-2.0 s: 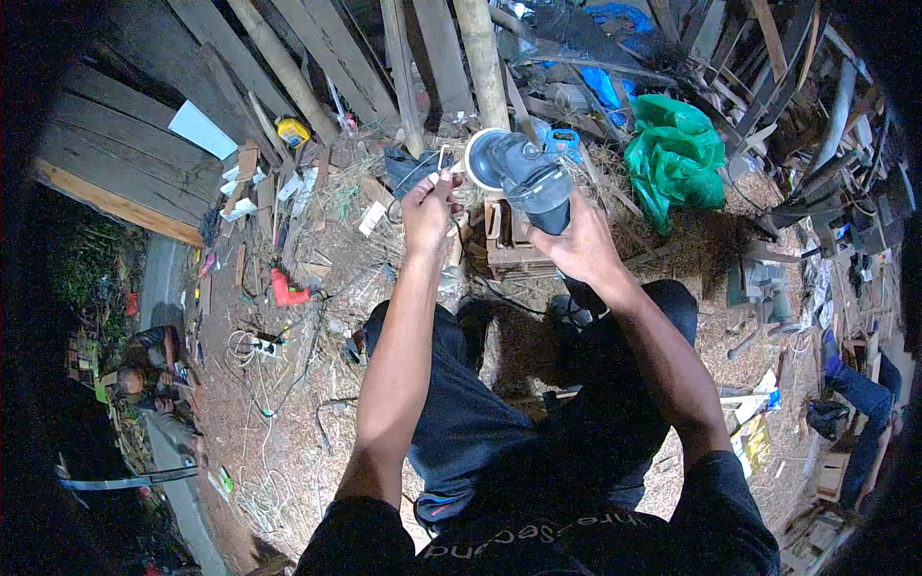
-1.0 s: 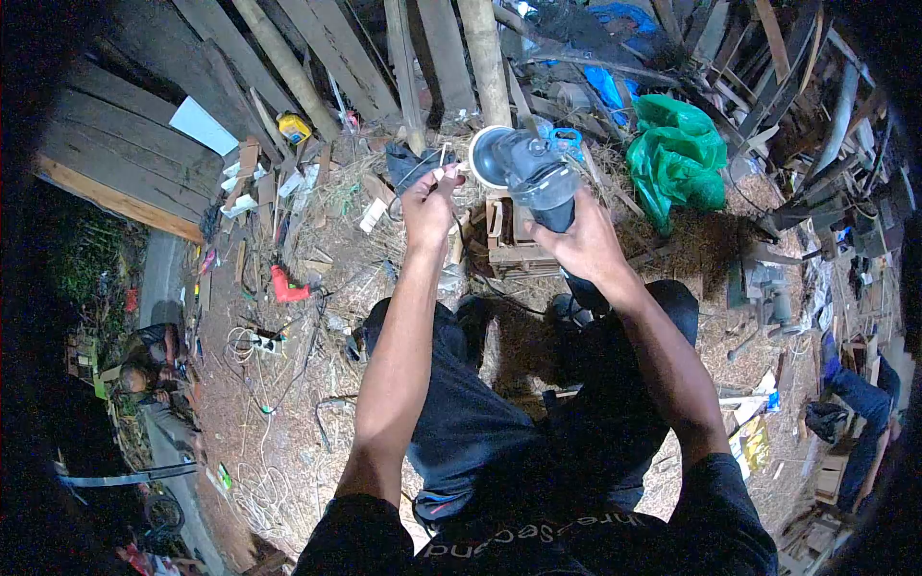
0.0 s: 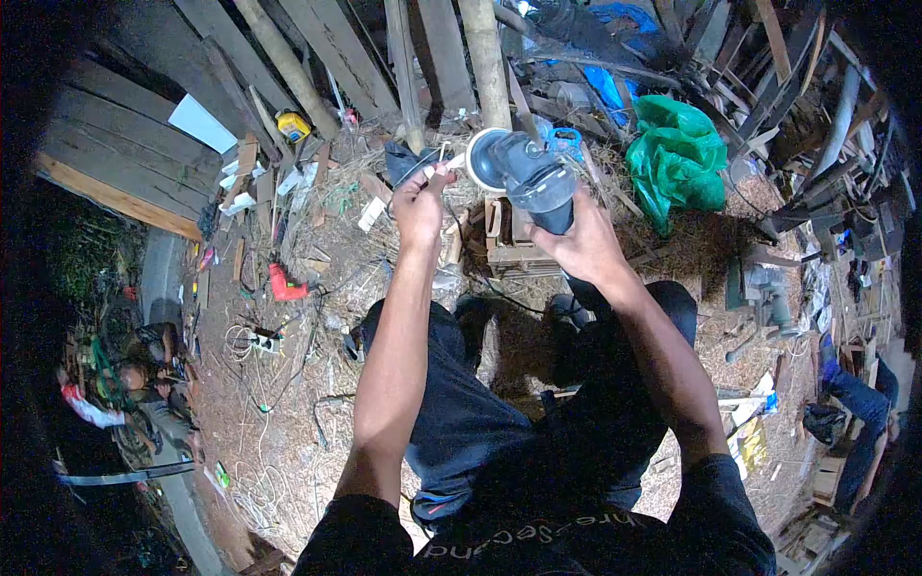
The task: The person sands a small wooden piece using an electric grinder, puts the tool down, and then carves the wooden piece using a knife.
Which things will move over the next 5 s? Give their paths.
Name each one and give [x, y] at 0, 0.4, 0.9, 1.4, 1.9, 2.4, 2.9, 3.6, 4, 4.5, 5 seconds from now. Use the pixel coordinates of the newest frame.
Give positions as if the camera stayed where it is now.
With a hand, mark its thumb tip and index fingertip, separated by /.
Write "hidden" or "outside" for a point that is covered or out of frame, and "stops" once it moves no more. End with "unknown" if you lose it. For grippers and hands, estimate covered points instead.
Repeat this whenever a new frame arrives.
black and gray angle grinder: [545, 192] [543, 196] [544, 195] [537, 197] [541, 193] [549, 189] [563, 181] [558, 181] [584, 170] [564, 179] [568, 175]
small pale wooden piece: [455, 163] [452, 164] [452, 162] [448, 167] [451, 161] [462, 169] [460, 157] [460, 165] [443, 144] [456, 147] [463, 161]
left hand: [443, 166]/[448, 162] [443, 165]/[448, 159] [440, 165]/[444, 162] [443, 166]/[448, 166] [438, 167]/[441, 166] [451, 171]/[454, 167] [441, 165]/[445, 161] [438, 169]/[446, 171] [424, 165]/[429, 153] [445, 169]/[454, 170] [444, 175]/[453, 182]
right hand: [536, 227]/[554, 190] [534, 232]/[549, 194] [532, 230]/[550, 192] [532, 233]/[548, 193] [531, 229]/[549, 187] [538, 227]/[556, 185] [549, 218]/[569, 183] [544, 217]/[567, 181] [565, 200]/[586, 176] [547, 215]/[569, 177] [557, 207]/[578, 170]

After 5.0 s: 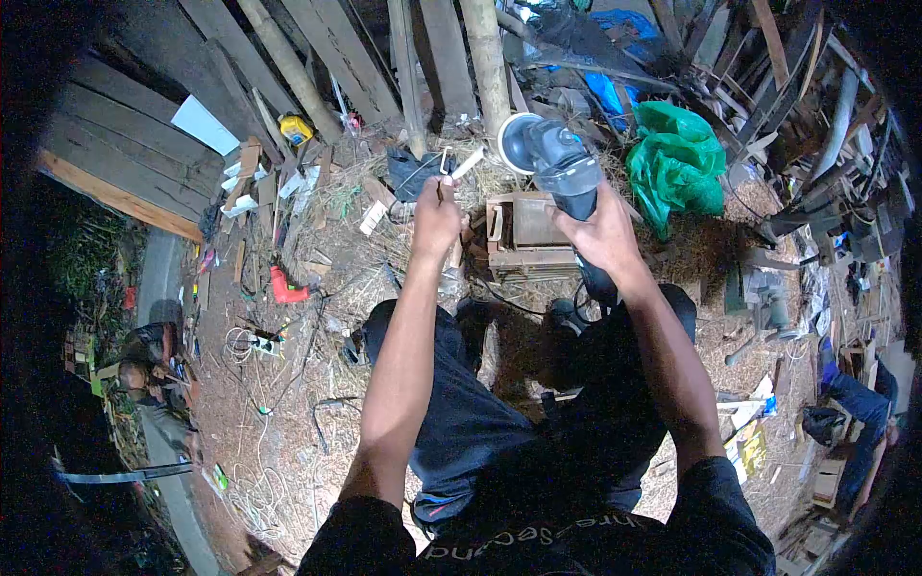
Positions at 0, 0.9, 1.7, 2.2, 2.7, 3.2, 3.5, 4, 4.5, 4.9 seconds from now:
black and gray angle grinder: [569, 180] [562, 188] [574, 183] [573, 185] [573, 187] [567, 189] [559, 199] [557, 195] [564, 188] [567, 185]
left hand: [447, 179]/[455, 186] [460, 178]/[458, 179] [450, 178]/[450, 173] [452, 177]/[450, 168] [444, 177]/[440, 163] [443, 181]/[440, 166] [452, 181]/[449, 167] [453, 178]/[458, 186] [440, 180]/[453, 187] [433, 181]/[446, 181]
right hand: [558, 211]/[579, 175] [548, 224]/[570, 191] [555, 215]/[570, 186] [556, 218]/[571, 188] [555, 222]/[569, 194] [548, 224]/[561, 199] [546, 236]/[556, 205] [542, 231]/[562, 195] [548, 222]/[568, 192] [548, 218]/[564, 194]

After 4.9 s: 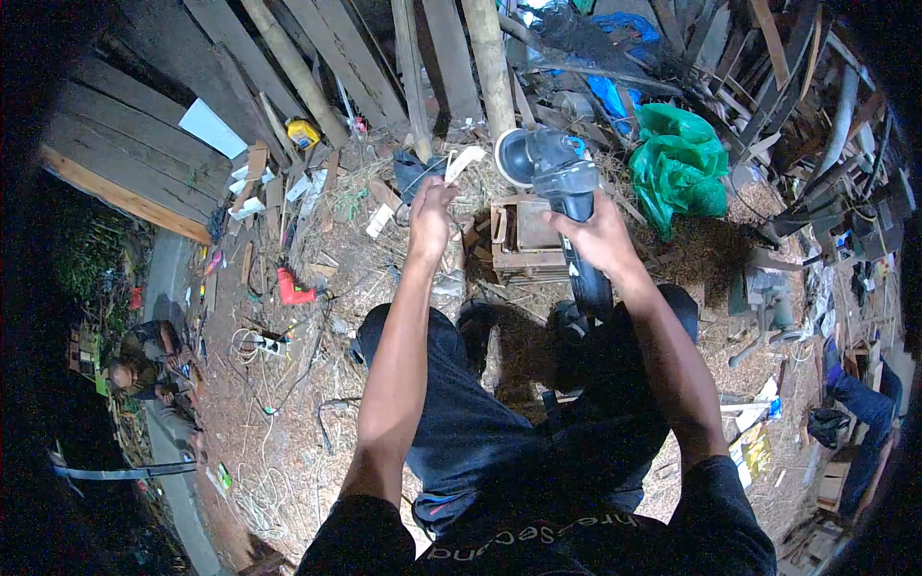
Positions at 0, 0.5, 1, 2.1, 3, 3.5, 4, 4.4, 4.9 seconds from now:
black and gray angle grinder: [568, 186] [568, 186] [567, 188] [564, 187] [548, 197] [546, 197] [557, 190] [556, 187] [549, 192]
small pale wooden piece: [460, 164] [451, 159] [442, 151] [460, 163] [461, 170] [459, 170] [459, 162] stops

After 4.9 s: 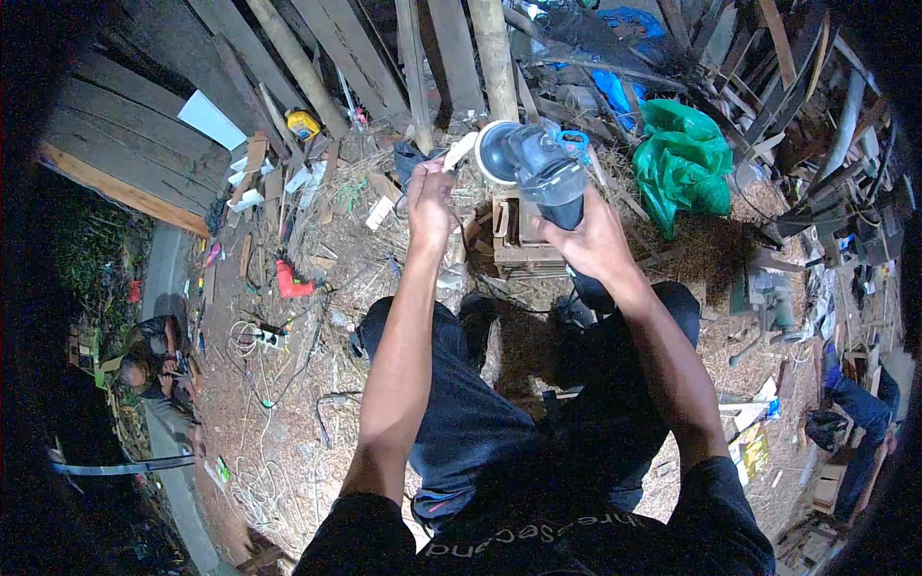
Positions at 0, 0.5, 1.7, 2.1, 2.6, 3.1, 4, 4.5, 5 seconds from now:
black and gray angle grinder: [553, 187] [558, 185] [564, 186] [568, 182] [568, 184] [577, 177] [576, 181] stops
small pale wooden piece: [458, 153] [460, 159] [439, 145] [435, 141] [459, 148] [460, 146] [463, 148] stops
left hand: [436, 163]/[445, 158] [443, 164]/[451, 163] [409, 154]/[423, 154] [435, 161]/[448, 148] [449, 164]/[460, 158] [450, 162]/[454, 149] [450, 163]/[453, 155] [455, 167]/[454, 158] [444, 165]/[458, 172]
right hand: [541, 222]/[566, 185] [540, 219]/[564, 187] [545, 221]/[552, 195] [549, 212]/[559, 190] stops

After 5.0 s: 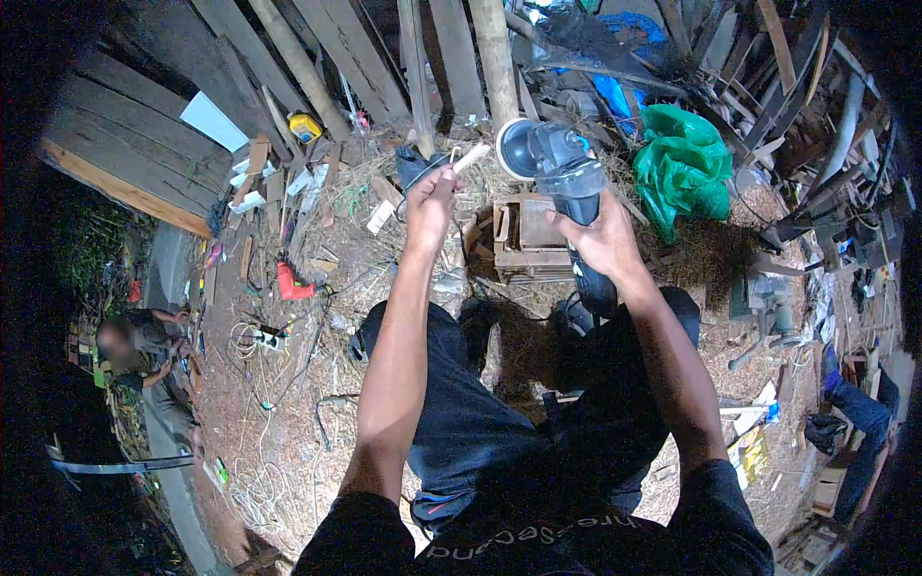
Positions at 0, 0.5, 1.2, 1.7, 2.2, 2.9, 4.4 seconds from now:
left hand: [446, 169]/[460, 176] [458, 175]/[468, 170] [445, 174]/[451, 166] [457, 172]/[464, 165] [453, 177]/[459, 159] [452, 183]/[458, 161] [464, 183]/[466, 171]

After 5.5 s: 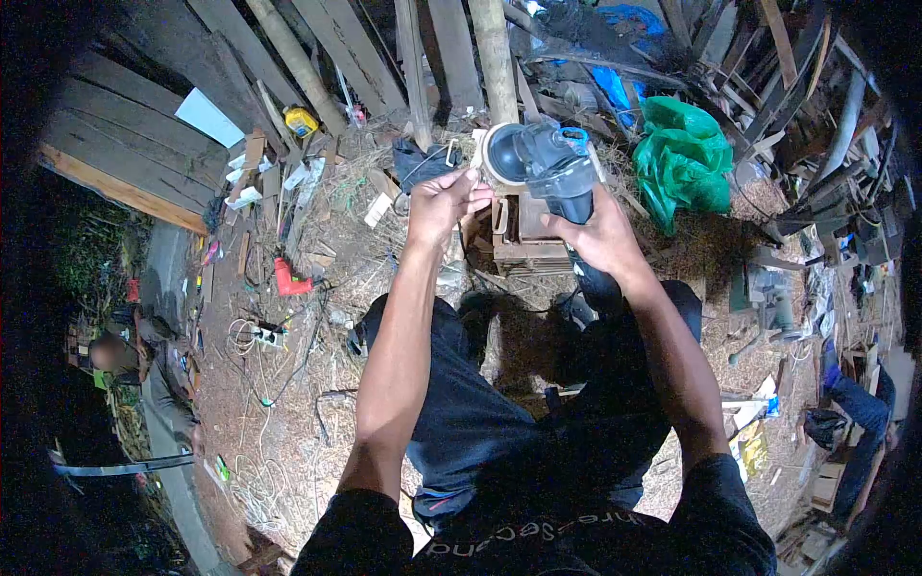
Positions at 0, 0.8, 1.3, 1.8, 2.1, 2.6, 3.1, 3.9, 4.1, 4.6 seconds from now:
black and gray angle grinder: [563, 184] [566, 183] [564, 184] [565, 184] [569, 183] [568, 184] [574, 178] [568, 180] [582, 171] [580, 175]
small pale wooden piece: [477, 156] [473, 156] [477, 162] [475, 169] [473, 161] [479, 172] [476, 165] [474, 169] [467, 164] [455, 159]
left hand: [472, 171]/[477, 170] [467, 175]/[474, 167] [471, 181]/[478, 173] [465, 180]/[469, 164] [460, 180]/[466, 164] [467, 187]/[473, 168] [460, 185]/[472, 167] [458, 185]/[472, 164] [451, 185]/[474, 171] [440, 175]/[469, 161]
right hand: [549, 220]/[569, 189] [552, 218]/[575, 186] [549, 221]/[569, 185] [555, 220]/[569, 190] [556, 217]/[571, 186] [553, 222]/[568, 186] [559, 212]/[571, 186] [552, 215]/[566, 182] [565, 202]/[581, 179] [561, 206]/[582, 180]

